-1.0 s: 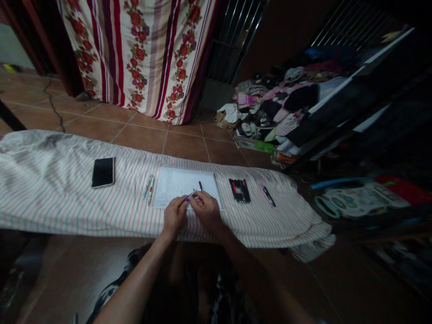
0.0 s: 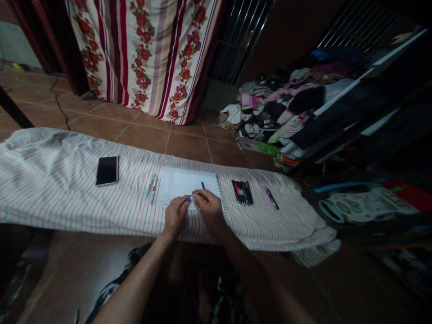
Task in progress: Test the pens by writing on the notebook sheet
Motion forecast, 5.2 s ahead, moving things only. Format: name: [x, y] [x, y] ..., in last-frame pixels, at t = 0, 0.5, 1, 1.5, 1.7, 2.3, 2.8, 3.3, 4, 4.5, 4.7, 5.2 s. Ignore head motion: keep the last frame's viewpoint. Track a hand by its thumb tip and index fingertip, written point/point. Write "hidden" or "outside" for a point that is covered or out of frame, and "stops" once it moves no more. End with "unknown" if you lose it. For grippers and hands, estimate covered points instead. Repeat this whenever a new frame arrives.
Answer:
left hand: [187, 202]/[191, 198] [187, 202]/[190, 198] [185, 203]/[190, 197] [187, 201]/[190, 201] [186, 200]/[188, 203] [187, 200]/[188, 206] [188, 200]/[188, 207] [190, 204]/[190, 207] [189, 202]/[191, 207] [189, 202]/[189, 201] stops

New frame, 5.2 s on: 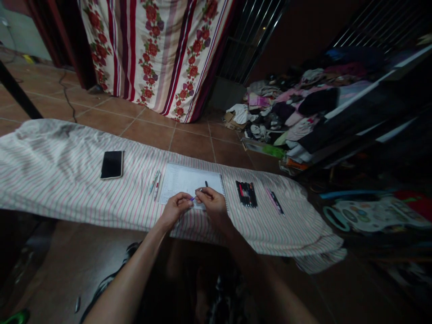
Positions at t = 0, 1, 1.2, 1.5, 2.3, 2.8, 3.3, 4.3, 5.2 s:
purple pen: [192, 199] [191, 197] [191, 197] [190, 198] [187, 193] [185, 193] [187, 193] stops
left hand: [194, 203]/[191, 200] [193, 202]/[191, 199] [193, 203]/[190, 199] [194, 204]/[190, 199] [189, 196]/[186, 194] [189, 195]/[184, 192] [191, 196]/[187, 194] stops
right hand: [197, 191]/[197, 193] [195, 193]/[197, 195] [195, 193]/[198, 195] [194, 193]/[195, 194] [206, 191]/[204, 190] [213, 186]/[209, 185] [205, 184]/[207, 182] [205, 175]/[206, 175] [201, 178]/[202, 177]

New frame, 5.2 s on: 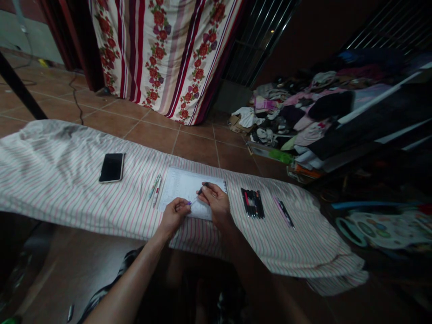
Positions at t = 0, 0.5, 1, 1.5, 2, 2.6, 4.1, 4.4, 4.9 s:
purple pen: [189, 203] [195, 215] [215, 296] outside hidden hidden hidden hidden hidden
black pen grip sleeve: [200, 191] [214, 206] outside hidden hidden hidden hidden hidden hidden
left hand: [192, 207]/[188, 205] [199, 220]/[194, 217] [225, 321]/[212, 281] unknown
right hand: [202, 186]/[203, 185] [214, 199]/[214, 196] [251, 281]/[241, 253] unknown

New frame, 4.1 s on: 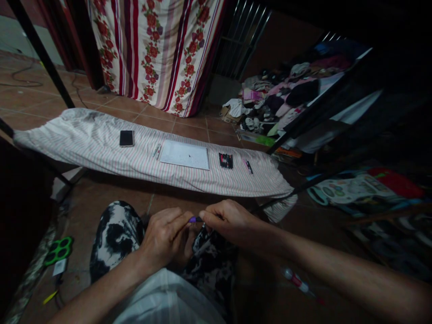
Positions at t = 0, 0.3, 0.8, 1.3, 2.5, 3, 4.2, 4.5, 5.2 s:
purple pen: [192, 220] [193, 224] [187, 216] [189, 212] [189, 213] [188, 212] [191, 213] [188, 196] [183, 179]
black pen grip sleeve: [200, 219] [200, 223] [198, 210] [200, 202] [196, 203] [196, 203] [198, 205] [193, 189] [187, 173]
left hand: [190, 221]/[194, 219] [191, 227]/[196, 226] [190, 218]/[194, 222] [192, 216]/[195, 222] [196, 217]/[198, 222] [195, 217]/[196, 222] [198, 216]/[201, 221] [195, 199]/[196, 205] [187, 181]/[189, 186]
right hand: [200, 214]/[213, 233] [197, 213]/[209, 234] [194, 218]/[191, 210] [190, 206]/[203, 215] [189, 212]/[188, 199] [187, 216]/[190, 202] [199, 204]/[192, 199] [193, 186]/[190, 186] [185, 172]/[187, 173]

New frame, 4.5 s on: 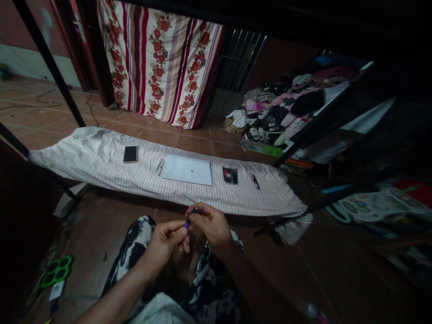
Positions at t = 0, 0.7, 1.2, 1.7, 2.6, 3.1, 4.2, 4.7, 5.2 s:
purple pen: [186, 225] [182, 202] [180, 199] [181, 209] [185, 217] [188, 227] [188, 236] stops
black pen grip sleeve: [190, 217] [186, 195] [182, 193] [184, 203] [189, 208] [194, 218] [196, 229] [194, 232] [193, 228]
small pen tip cone: [192, 170] [192, 170] [192, 170] [193, 167] [195, 194] [199, 208] [203, 224] [202, 222] [200, 220]
left hand: [192, 229]/[195, 234] [186, 204]/[188, 209] [185, 198]/[186, 204] [183, 207]/[187, 215] [191, 220]/[192, 220] [196, 233]/[195, 230] [192, 241]/[196, 240] [189, 244]/[195, 238] [188, 243]/[194, 238]
right hand: [190, 215]/[188, 212] [184, 195]/[186, 195] [196, 170]/[196, 170] [193, 170]/[191, 168] [199, 193]/[197, 191] [201, 207]/[199, 202] [203, 222]/[201, 222] [202, 218]/[210, 235] [218, 209]/[201, 218]

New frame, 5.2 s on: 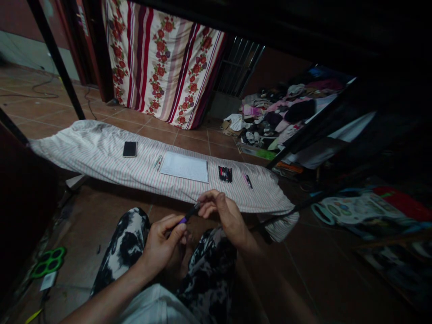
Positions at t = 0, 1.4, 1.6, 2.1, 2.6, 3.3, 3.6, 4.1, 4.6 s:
purple pen: [184, 221] [184, 224] [184, 224] [184, 224] [185, 226] [187, 222] [189, 224] stops
left hand: [187, 224]/[192, 221] [188, 228]/[190, 230] [187, 227]/[190, 230] [187, 229]/[190, 231] [190, 229]/[192, 232] [194, 227]/[194, 231] [196, 228]/[197, 232] [196, 228]/[200, 228] [196, 229]/[201, 224]
right hand: [215, 192]/[199, 203] [195, 209]/[194, 209] [198, 210]/[193, 207] [196, 210]/[191, 205] [195, 212]/[191, 210] [191, 213]/[189, 211] [193, 215]/[190, 214] [200, 224]/[196, 204] [204, 231]/[197, 216]

